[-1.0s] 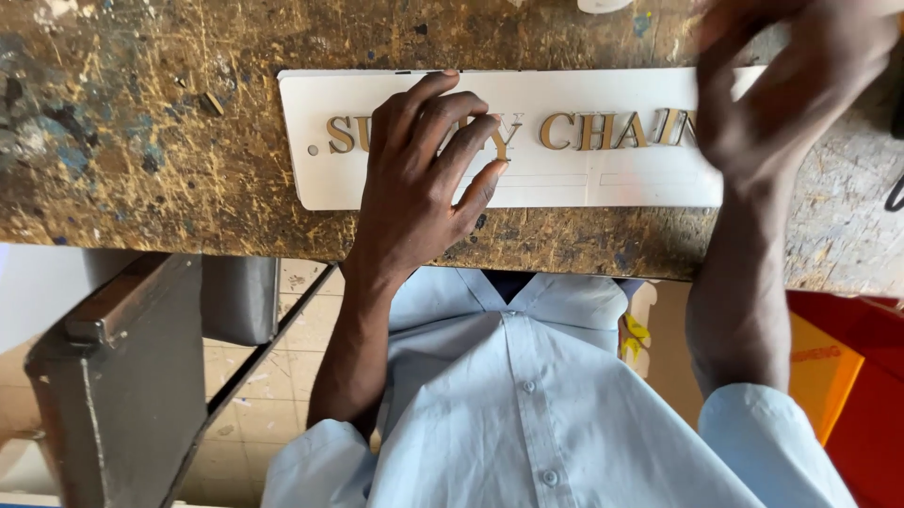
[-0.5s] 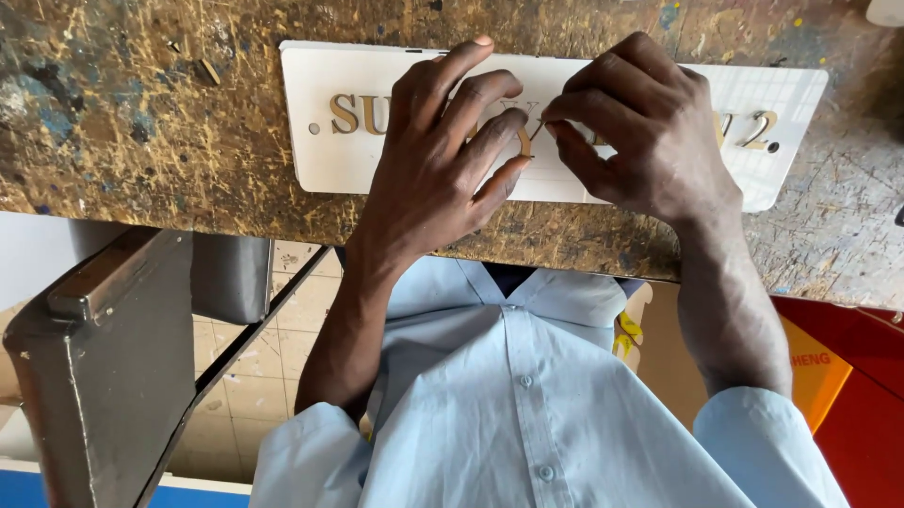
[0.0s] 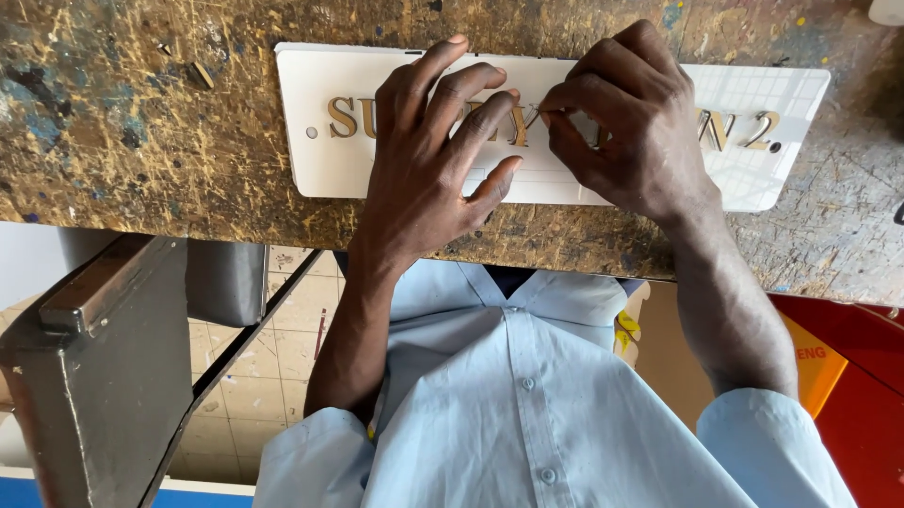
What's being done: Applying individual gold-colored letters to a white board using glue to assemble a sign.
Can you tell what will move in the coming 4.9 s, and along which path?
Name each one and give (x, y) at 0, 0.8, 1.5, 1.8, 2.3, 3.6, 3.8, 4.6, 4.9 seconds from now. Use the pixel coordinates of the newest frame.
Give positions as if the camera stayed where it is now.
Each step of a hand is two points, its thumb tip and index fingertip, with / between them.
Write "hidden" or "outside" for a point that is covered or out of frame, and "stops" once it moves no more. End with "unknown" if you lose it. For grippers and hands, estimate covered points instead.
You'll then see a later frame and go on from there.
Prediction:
left hand: (518, 151)/(508, 103) (505, 136)/(504, 111) stops

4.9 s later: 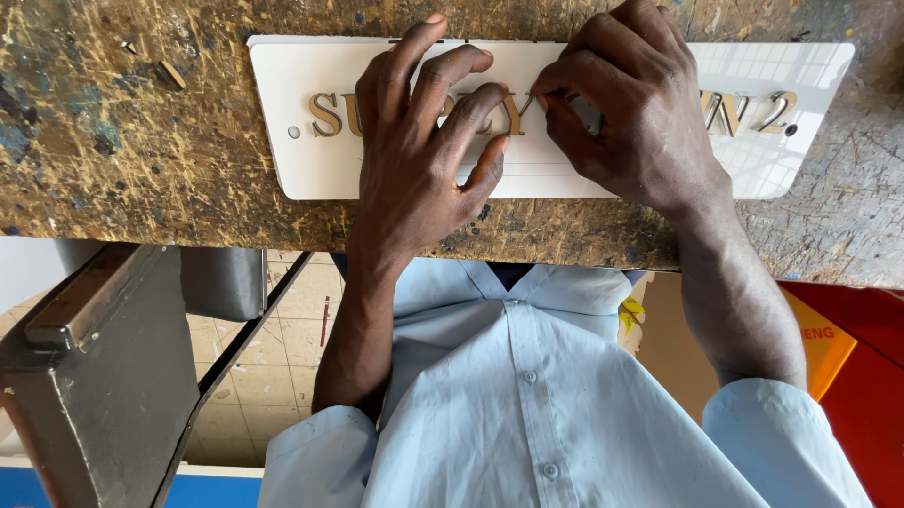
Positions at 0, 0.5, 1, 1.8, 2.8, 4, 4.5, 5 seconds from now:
left hand: (498, 129)/(497, 100) (499, 131)/(497, 98) (498, 131)/(497, 102) (499, 130)/(498, 100) (494, 134)/(500, 99) (457, 138)/(489, 129) (474, 133)/(499, 122) (480, 129)/(499, 120)
right hand: (547, 81)/(542, 91) (550, 86)/(542, 92) (551, 81)/(543, 90) (551, 83)/(545, 92) (590, 68)/(574, 68) (544, 111)/(514, 120) stops

